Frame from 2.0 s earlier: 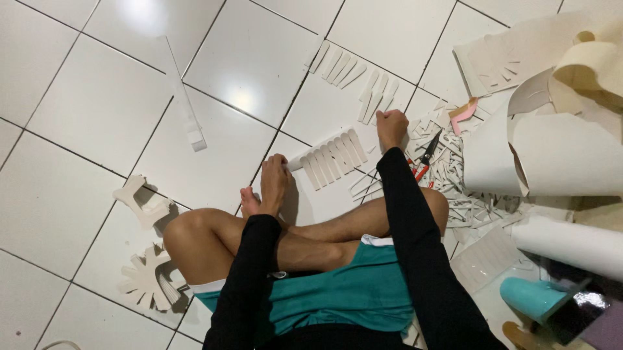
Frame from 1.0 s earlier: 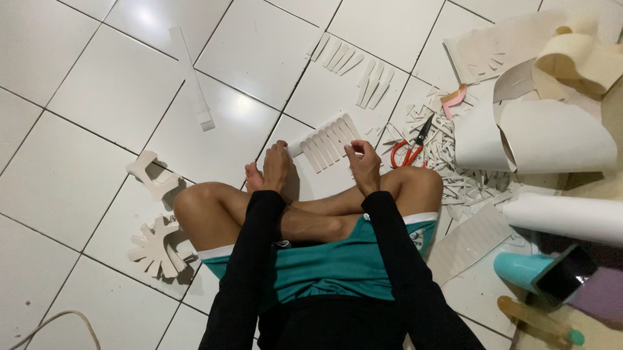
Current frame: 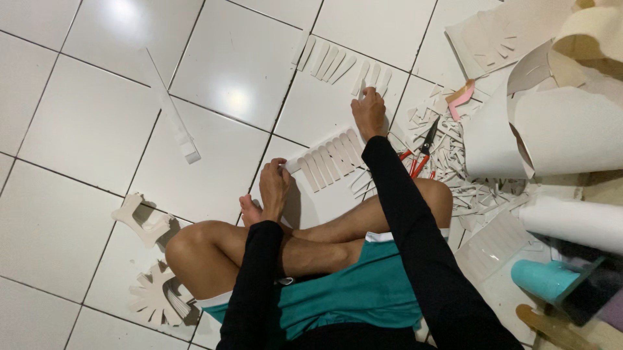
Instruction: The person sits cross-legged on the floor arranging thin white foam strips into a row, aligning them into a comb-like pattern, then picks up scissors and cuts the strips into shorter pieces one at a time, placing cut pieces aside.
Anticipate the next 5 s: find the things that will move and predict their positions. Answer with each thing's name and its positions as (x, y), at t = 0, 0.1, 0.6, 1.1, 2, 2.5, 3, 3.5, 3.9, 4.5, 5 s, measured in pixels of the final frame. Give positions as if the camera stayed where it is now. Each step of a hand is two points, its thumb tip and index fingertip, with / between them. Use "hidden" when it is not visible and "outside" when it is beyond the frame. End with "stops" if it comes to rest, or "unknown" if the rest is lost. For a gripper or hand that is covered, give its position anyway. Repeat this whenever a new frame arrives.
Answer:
thin white foam strip: (361, 94) (364, 93) (356, 145) (367, 138) (353, 94) stops
thin white foam strip: (366, 99) (366, 99) (366, 99) (366, 99) (366, 99) (373, 97) (307, 171) (299, 178) (298, 180) (299, 179) (299, 188)
left hand: (284, 169)/(282, 161) (284, 168)/(283, 159) (284, 165)/(284, 154) (279, 168)/(279, 160) (279, 170)/(277, 165) (282, 164)/(282, 160) (285, 184)/(287, 166) (289, 182)/(290, 164) (286, 180)/(288, 165) (287, 179)/(290, 166) (273, 172)/(270, 161)
right hand: (353, 97)/(364, 89) (358, 96)/(365, 90) (353, 152)/(355, 150) (357, 143)/(364, 145) (357, 100)/(370, 99) (362, 99)/(367, 100) (312, 180)/(315, 173) (303, 182)/(306, 179) (304, 184)/(307, 181) (305, 183)/(308, 181) (303, 138)/(312, 119)

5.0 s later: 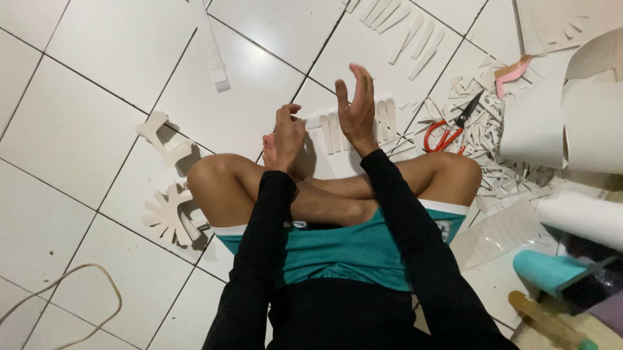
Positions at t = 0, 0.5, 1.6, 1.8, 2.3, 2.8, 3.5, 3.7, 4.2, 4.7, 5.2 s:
comb-like row of white strips on tape: (365, 124) (365, 123) (362, 126) (366, 133) (355, 117) (359, 114) (359, 115) (359, 114) (359, 113) (357, 119) (346, 128)
thin white foam strip: (326, 134) (326, 134) (331, 139) (336, 146) (354, 131) (333, 133) (324, 131) (324, 130) (324, 131) (322, 130) (320, 138)
left hand: (298, 120)/(297, 107) (315, 127)/(309, 114) (326, 131)/(329, 122) (326, 133)/(327, 121) (317, 125)/(310, 108) (314, 135)/(317, 120) (308, 135)/(313, 125) (309, 134)/(312, 126) (315, 136)/(321, 117) (314, 123)/(309, 112) (314, 121)/(310, 111)
right hand: (340, 84)/(352, 67) (308, 95)/(326, 60) (330, 143)/(332, 140) (340, 143)/(332, 144) (355, 132)/(354, 129) (335, 130)/(338, 127) (328, 131)/(331, 130) (328, 131)/(330, 130) (327, 130)/(330, 131) (323, 140)/(327, 129) (351, 109)/(356, 110)

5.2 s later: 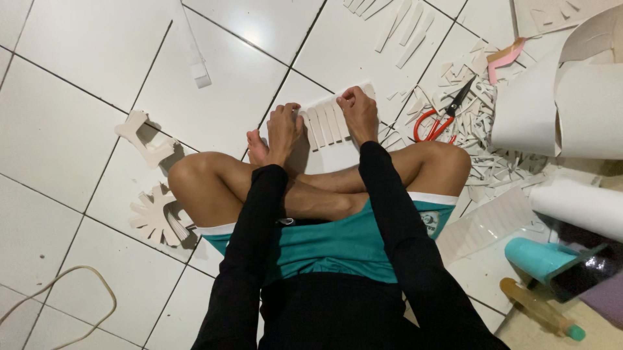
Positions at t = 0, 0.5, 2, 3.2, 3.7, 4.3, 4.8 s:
comb-like row of white strips on tape: (334, 120) (333, 118) (140, 48) stops
long white tape strip: (190, 39) (190, 39) (289, 101) (275, 117) stops
thin white foam strip: (386, 37) (386, 37) (386, 37) (340, 110) (332, 113) (331, 113) (337, 113)
thin white foam strip: (309, 131) (306, 132) (159, 81) stops
left hand: (302, 114)/(297, 103) (304, 111)/(298, 107) (294, 107)/(295, 96) (314, 120)/(322, 103) (308, 115)/(318, 102) (311, 113)/(319, 102) (309, 118)/(324, 100)
right hand: (339, 100)/(345, 101) (345, 102)/(346, 99) (358, 86)/(367, 79) (340, 125)/(342, 123) (335, 126)/(337, 126) (336, 126)/(339, 127) (380, 70)/(393, 73)

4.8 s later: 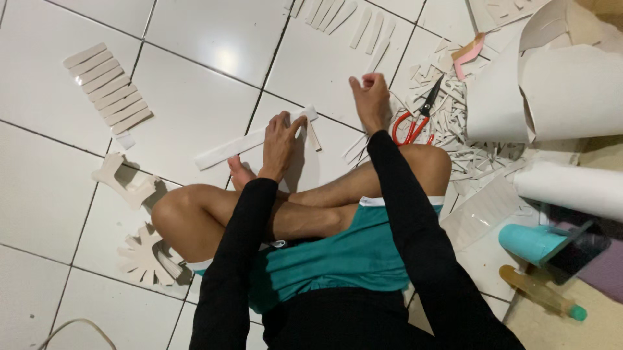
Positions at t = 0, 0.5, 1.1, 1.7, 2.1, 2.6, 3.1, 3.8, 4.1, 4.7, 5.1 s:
long white tape strip: (256, 139) (261, 135) (257, 136) (261, 136) (262, 136) (263, 137) (263, 137) (266, 132) (268, 130) stops
thin white foam strip: (378, 58) (380, 75) (356, 90) (330, 116) (305, 137) (304, 136) (303, 136) (314, 131) stops
thin white foam strip: (388, 33) (388, 33) (388, 33) (388, 33) (388, 33) (388, 33) (388, 33) (388, 39) (391, 50) (331, 112) (305, 133)
left hand: (290, 135)/(302, 116) (293, 128)/(297, 110) (290, 133)/(295, 120) (291, 133)/(296, 121) (291, 131)/(292, 121) (291, 132)/(292, 124) (291, 131)/(293, 122) (296, 132)/(299, 108) (297, 128)/(298, 110) (294, 138)/(297, 120) (295, 134)/(295, 119)
right hand: (352, 79)/(365, 81) (371, 69)/(378, 74) (339, 93)/(351, 84) (328, 123)/(324, 124) (310, 140)/(312, 134) (313, 139)/(313, 133) (314, 139)/(317, 136) (377, 50)/(397, 40) (387, 62)/(401, 57) (328, 122)/(332, 119) (310, 134)/(313, 132)

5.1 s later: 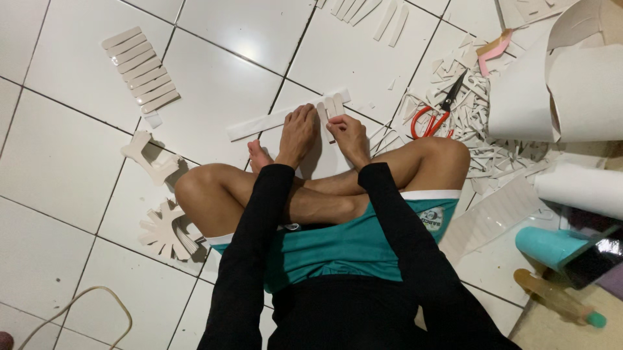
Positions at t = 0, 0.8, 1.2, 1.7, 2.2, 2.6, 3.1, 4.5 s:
long white tape strip: (288, 116) (289, 116) (289, 117) (292, 112) (294, 116) (294, 118) (294, 119) (302, 113)
thin white foam strip: (398, 26) (398, 26) (402, 17) (383, 74) (339, 116) (321, 128) (322, 129) (332, 110)
thin white foam strip: (385, 21) (385, 21) (385, 21) (385, 21) (385, 21) (385, 21) (385, 21) (348, 100)
left hand: (313, 124)/(314, 109) (316, 128)/(320, 107) (312, 130)/(322, 108) (311, 118)/(313, 95) (311, 130)/(315, 116) stops
right hand: (328, 125)/(331, 123) (329, 120)/(333, 124) (374, 36)/(391, 17) (384, 81)/(390, 78) (341, 120)/(344, 114) (325, 129)/(329, 127) (325, 128)/(328, 127) (348, 112)/(351, 109)

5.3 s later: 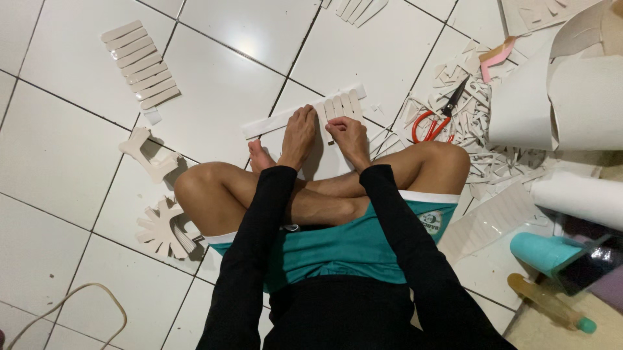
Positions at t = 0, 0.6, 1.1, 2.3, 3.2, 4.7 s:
long white tape strip: (304, 112) (305, 114) (310, 116) (311, 109) (313, 112) (314, 100)
thin white foam strip: (323, 122) (331, 102) stops
thin white foam strip: (371, 13) (371, 13) (380, 32) (325, 122) (321, 92) (321, 92)
thin white foam strip: (360, 11) (360, 11) (360, 11) (360, 11) (364, 2) (318, 113)
right hand: (327, 125)/(330, 123) (351, 41)/(370, 16) (369, 46)/(380, 36) (326, 123)/(329, 122) (347, 30)/(362, 5) (322, 116)/(324, 116)

